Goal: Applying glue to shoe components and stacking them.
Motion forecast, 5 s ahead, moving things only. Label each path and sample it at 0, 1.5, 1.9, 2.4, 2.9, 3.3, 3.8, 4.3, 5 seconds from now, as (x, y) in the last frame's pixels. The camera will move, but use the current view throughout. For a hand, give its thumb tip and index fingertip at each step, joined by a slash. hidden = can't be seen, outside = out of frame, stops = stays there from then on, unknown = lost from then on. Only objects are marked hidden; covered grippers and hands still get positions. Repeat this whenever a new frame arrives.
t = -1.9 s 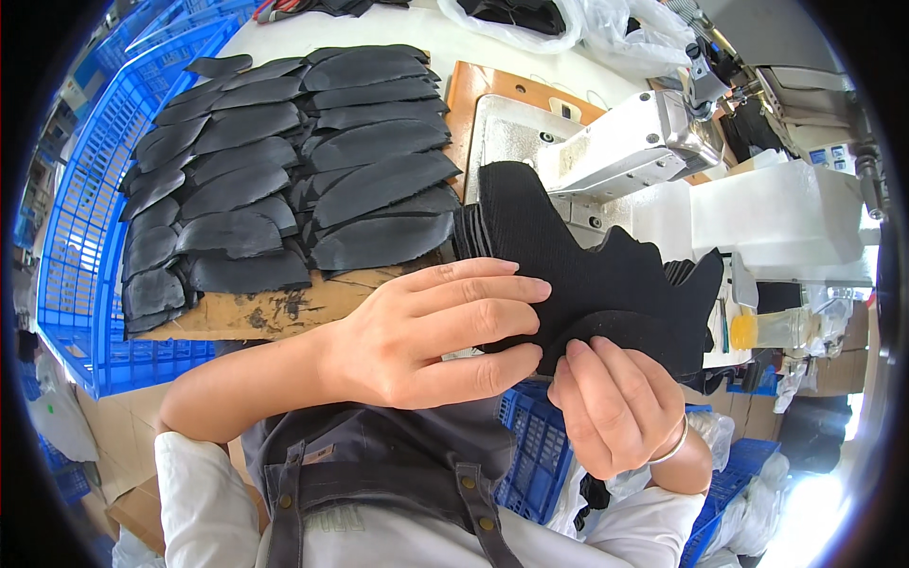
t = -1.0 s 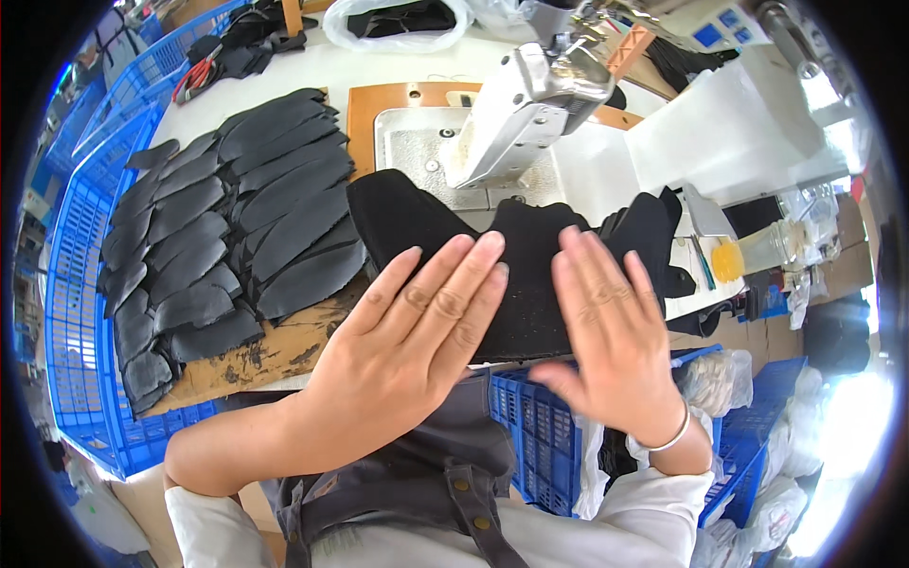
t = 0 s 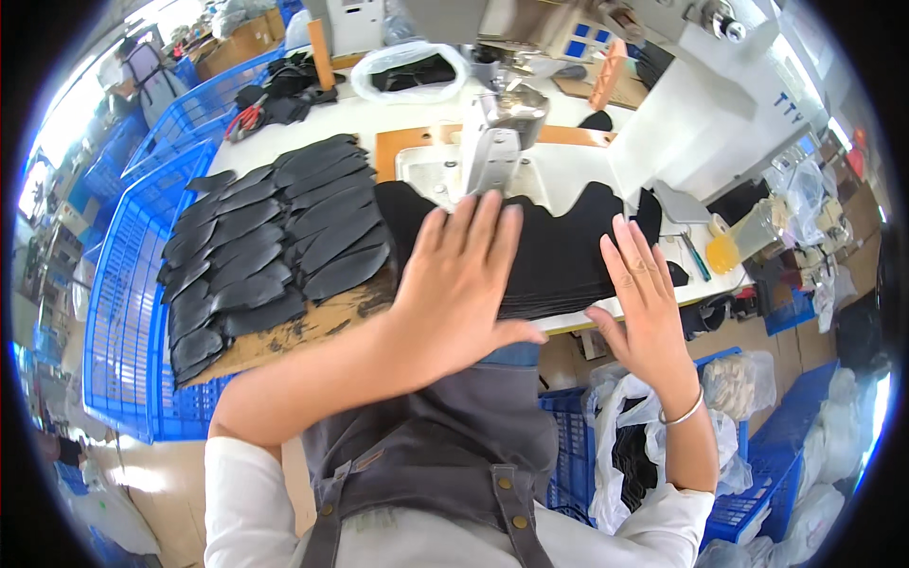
large black fabric shoe upper: (547, 258) (463, 146) (427, 146) stops
small black oval patch: hidden hidden (385, 222) (299, 233) (437, 319) (514, 257) stops
left hand: (528, 328)/(504, 212) (451, 171)/(446, 131) (392, 238)/(371, 219) (296, 225)/(283, 233) (392, 325)/(375, 291) (479, 265)/(456, 253) (478, 271)/(417, 246) (474, 281)/(425, 253) (462, 256)/(434, 244)
right hand: (591, 315)/(609, 238) (589, 310)/(584, 266) (610, 314)/(599, 290) (586, 340)/(578, 314) (461, 381)/(477, 323) (553, 277)/(558, 265) (537, 284)/(551, 263) (539, 288)/(550, 265) (523, 287)/(555, 255)

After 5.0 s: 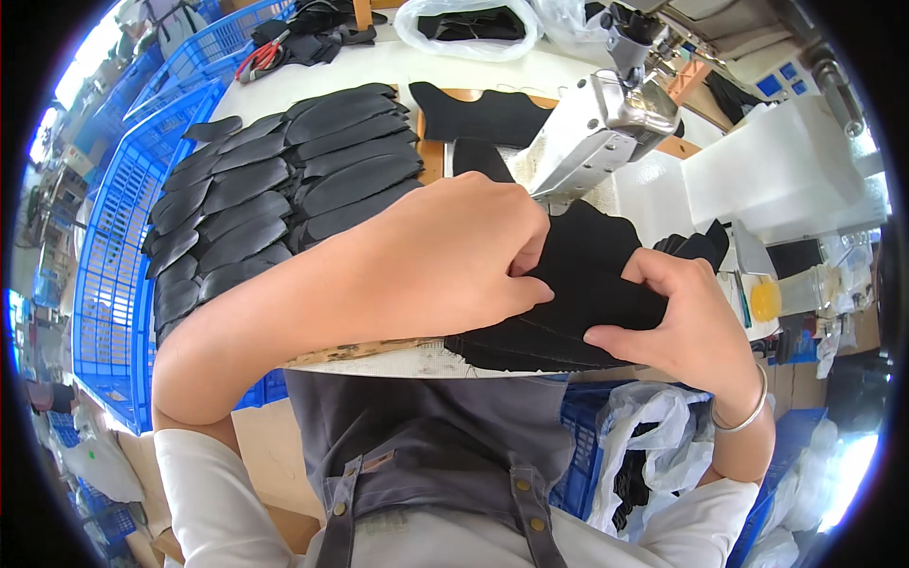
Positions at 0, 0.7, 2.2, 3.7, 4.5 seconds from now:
large black fabric shoe upper: (585, 253) (585, 253) (564, 263) (522, 121) (490, 121)
left hand: (533, 289)/(499, 268) (503, 288)/(474, 237) (534, 384)/(583, 324) (474, 162)/(496, 87) (285, 299)/(274, 280)
right hand: (597, 337)/(636, 299) (597, 336)/(635, 300) (627, 362)/(647, 295) (590, 379)/(598, 298) (473, 430)/(454, 425)

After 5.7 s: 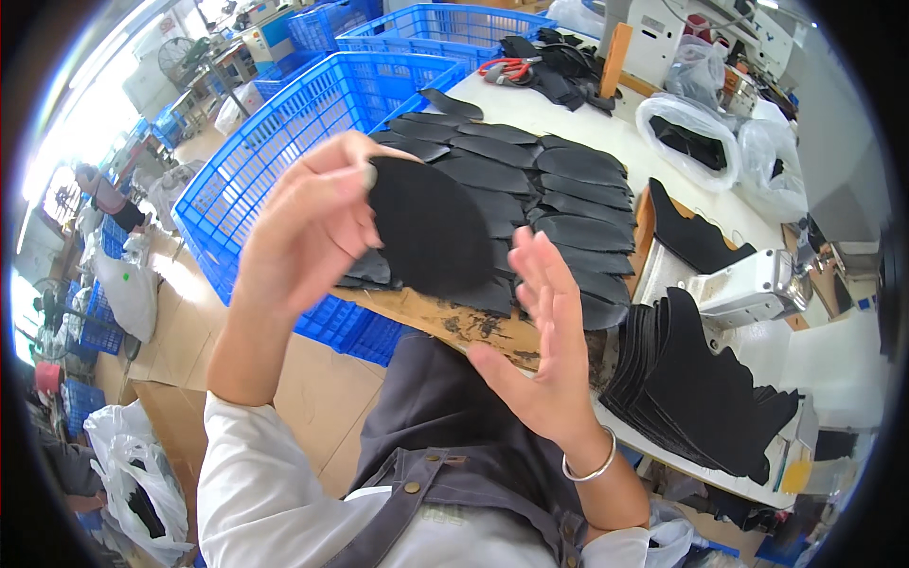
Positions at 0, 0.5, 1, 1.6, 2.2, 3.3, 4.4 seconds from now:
small black oval patch: (430, 227) (654, 400) (711, 423) (711, 427) (709, 427) (715, 421) (699, 426)
left hand: (345, 164)/(366, 172) (593, 218)/(598, 166) (701, 412)/(681, 383) (686, 424)/(675, 384) (683, 429)/(680, 386) (665, 406)/(685, 368) (628, 443)/(697, 433)
right hand: (483, 345)/(532, 244) (663, 441)/(688, 410) (726, 444)/(732, 417) (716, 452)/(734, 418) (709, 458)/(731, 418) (697, 454)/(738, 400) (725, 450)/(751, 416)

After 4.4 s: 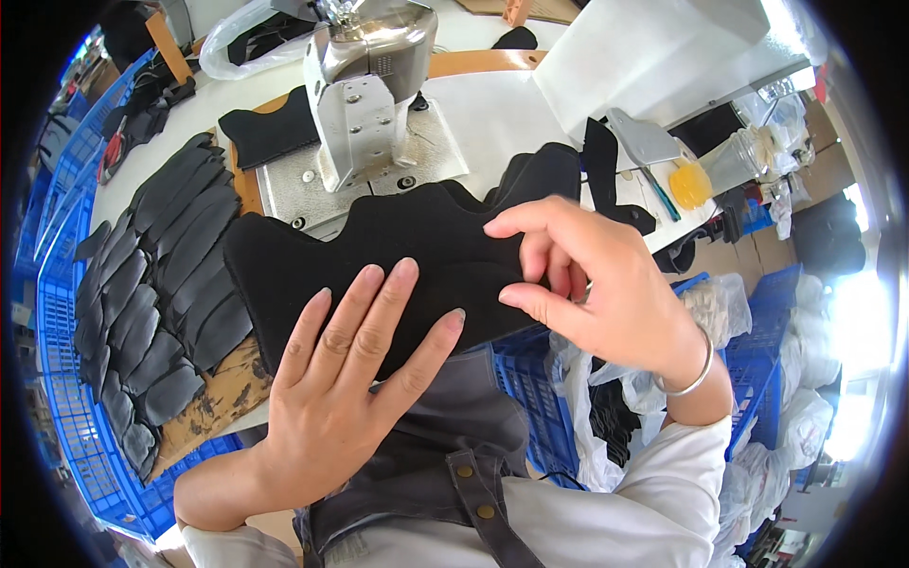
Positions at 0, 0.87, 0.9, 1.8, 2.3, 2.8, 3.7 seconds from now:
large black fabric shoe upper: (412, 256) (110, 272) (78, 263) (274, 125) stops
small black oval patch: (244, 316) (244, 316) (244, 316) (255, 298) (163, 350) (304, 420) (473, 290)
left hand: (394, 385)/(443, 320) (118, 321)/(104, 250) (101, 282)/(90, 219) (261, 295)/(242, 293) (149, 370)/(140, 358) (245, 491)/(206, 473) (441, 328)/(359, 317)
right hand: (518, 294)/(503, 231) (516, 334)/(510, 247) (522, 323)/(510, 250) (444, 430)/(427, 426) (273, 436)/(229, 393) (375, 459)/(365, 419) (487, 316)/(495, 275)

